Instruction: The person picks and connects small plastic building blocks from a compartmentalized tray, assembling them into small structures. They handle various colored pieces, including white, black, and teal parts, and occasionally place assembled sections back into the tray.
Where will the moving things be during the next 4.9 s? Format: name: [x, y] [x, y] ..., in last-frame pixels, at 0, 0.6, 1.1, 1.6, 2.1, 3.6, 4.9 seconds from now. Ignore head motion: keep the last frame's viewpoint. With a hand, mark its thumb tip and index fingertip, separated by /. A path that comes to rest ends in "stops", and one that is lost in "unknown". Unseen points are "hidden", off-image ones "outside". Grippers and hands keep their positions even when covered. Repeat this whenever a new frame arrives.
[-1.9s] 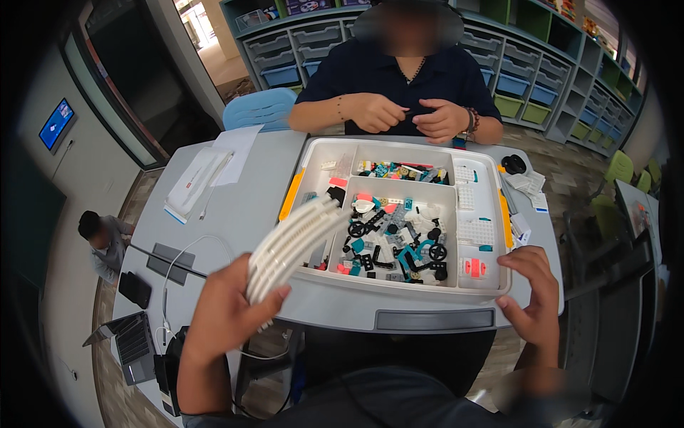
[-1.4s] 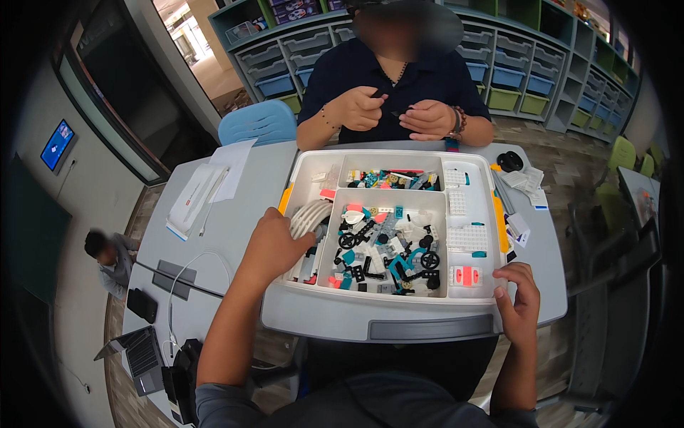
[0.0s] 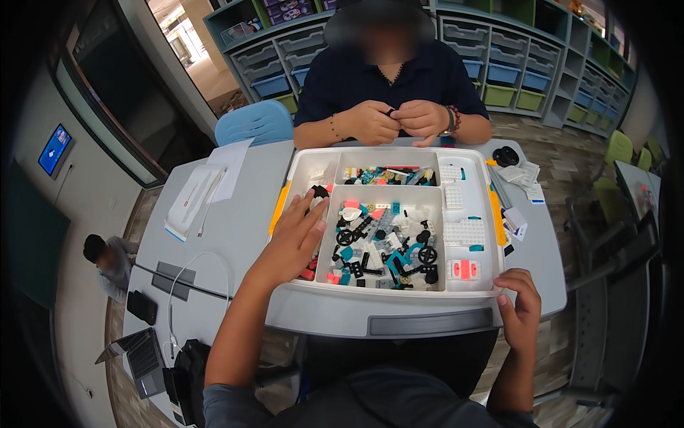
bundle of white curved pieces: [311, 217] [316, 217] [312, 225] [306, 231] stops
white U-shaped beam piece: hidden hidden [499, 240] [502, 260] [441, 321] [434, 326] [371, 286]
black square block: [508, 249] [508, 249] [508, 249] [519, 265] [462, 327] [410, 332] [384, 276]
left hand: [322, 225]/[321, 202] [320, 239]/[324, 212] [307, 241]/[309, 215] [300, 292]/[304, 253] [427, 347]/[434, 299] [408, 351]/[413, 311] [381, 298]/[395, 272]
right hand: [498, 296]/[500, 283] [508, 298]/[508, 287] [524, 234]/[527, 224] [505, 274]/[511, 256] [443, 351]/[458, 310] [415, 350]/[422, 329] [392, 306]/[397, 276]

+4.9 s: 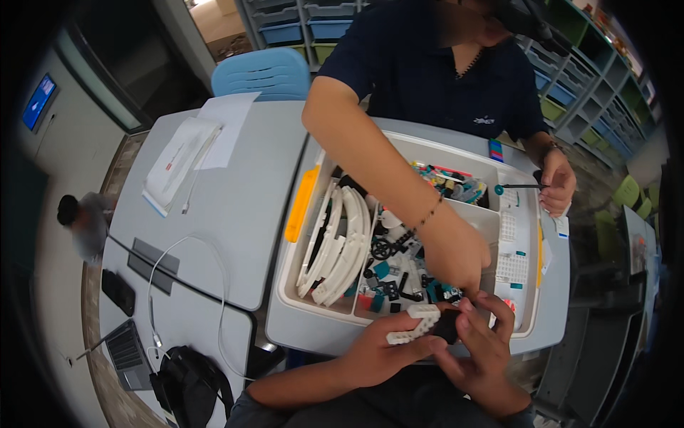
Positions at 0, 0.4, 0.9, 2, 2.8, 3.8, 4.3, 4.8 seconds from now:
white U-shaped beam piece: [417, 323] [408, 328] [407, 328] [357, 312] [397, 340] [380, 270] [380, 263] [380, 263]
black square block: [446, 326] [435, 334] [448, 329] [407, 307] [429, 323] [428, 291] [439, 311] [454, 323]
left hand: [434, 345]/[445, 309] [427, 339]/[440, 322] [445, 341]/[455, 318] [403, 332]/[418, 290] [412, 340]/[433, 303] [418, 294]/[412, 284] [420, 325]/[427, 281] [436, 322]/[436, 292]
right hand: [436, 346]/[454, 322] [435, 344]/[449, 318] [489, 343]/[509, 312] [447, 259]/[442, 241] [440, 348]/[443, 312] [438, 312]/[439, 274] [446, 334]/[463, 292] [456, 348]/[483, 314]

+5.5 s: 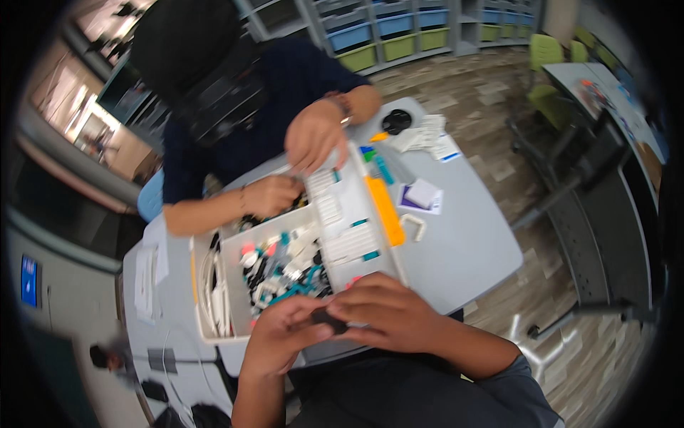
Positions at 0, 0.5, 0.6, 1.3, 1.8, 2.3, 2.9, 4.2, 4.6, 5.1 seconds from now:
black square block: [329, 320] [335, 340] [333, 342] [295, 331] [288, 352] [224, 357] [187, 335] [213, 278] [187, 323] [205, 329]
long gray plate: [397, 165] [397, 165] [397, 165] [394, 161] [392, 159] [280, 296] [220, 296] hidden hidden [187, 299]
left hand: [325, 333]/[325, 304] [330, 354]/[335, 324] [327, 354]/[331, 324] [282, 329]/[289, 312] [290, 360]/[286, 342] [233, 362]/[222, 346] [190, 336]/[184, 325] [218, 283]/[204, 270] [192, 327]/[187, 315] [208, 333]/[198, 316]
right hand: [347, 339]/[333, 310] [355, 355]/[335, 328] [353, 356]/[332, 329] [382, 189]/[383, 179] [395, 188]/[399, 182] [277, 288]/[257, 257] [208, 292]/[214, 257] [348, 333]/[340, 318] [364, 281]/[357, 263] [302, 299]/[288, 290]

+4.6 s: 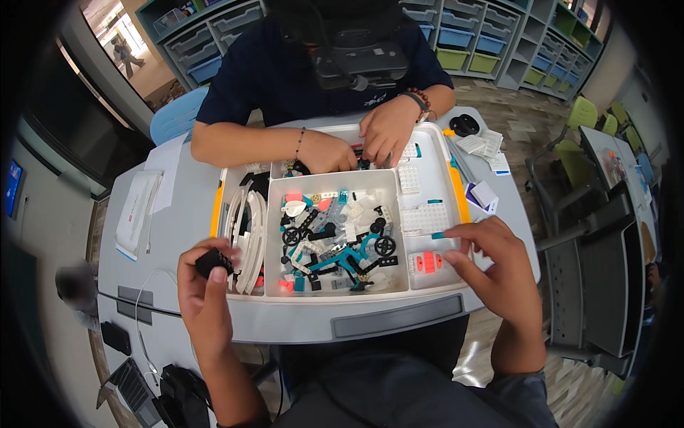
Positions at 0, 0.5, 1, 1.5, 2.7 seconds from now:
white U-shaped beam piece: [303, 257] [303, 257] [303, 257] hidden [292, 268]
black square block: [214, 263] [230, 275] [227, 290] [214, 290] [255, 281]
left hand: [221, 270]/[215, 253] [236, 282]/[223, 257] [231, 294]/[216, 280] [224, 291]/[211, 270] [270, 272]/[284, 265]
right hand: [454, 255]/[454, 235] [348, 264]/[335, 250] [350, 257]/[343, 241] [335, 233]/[331, 229] [340, 233]/[340, 231]

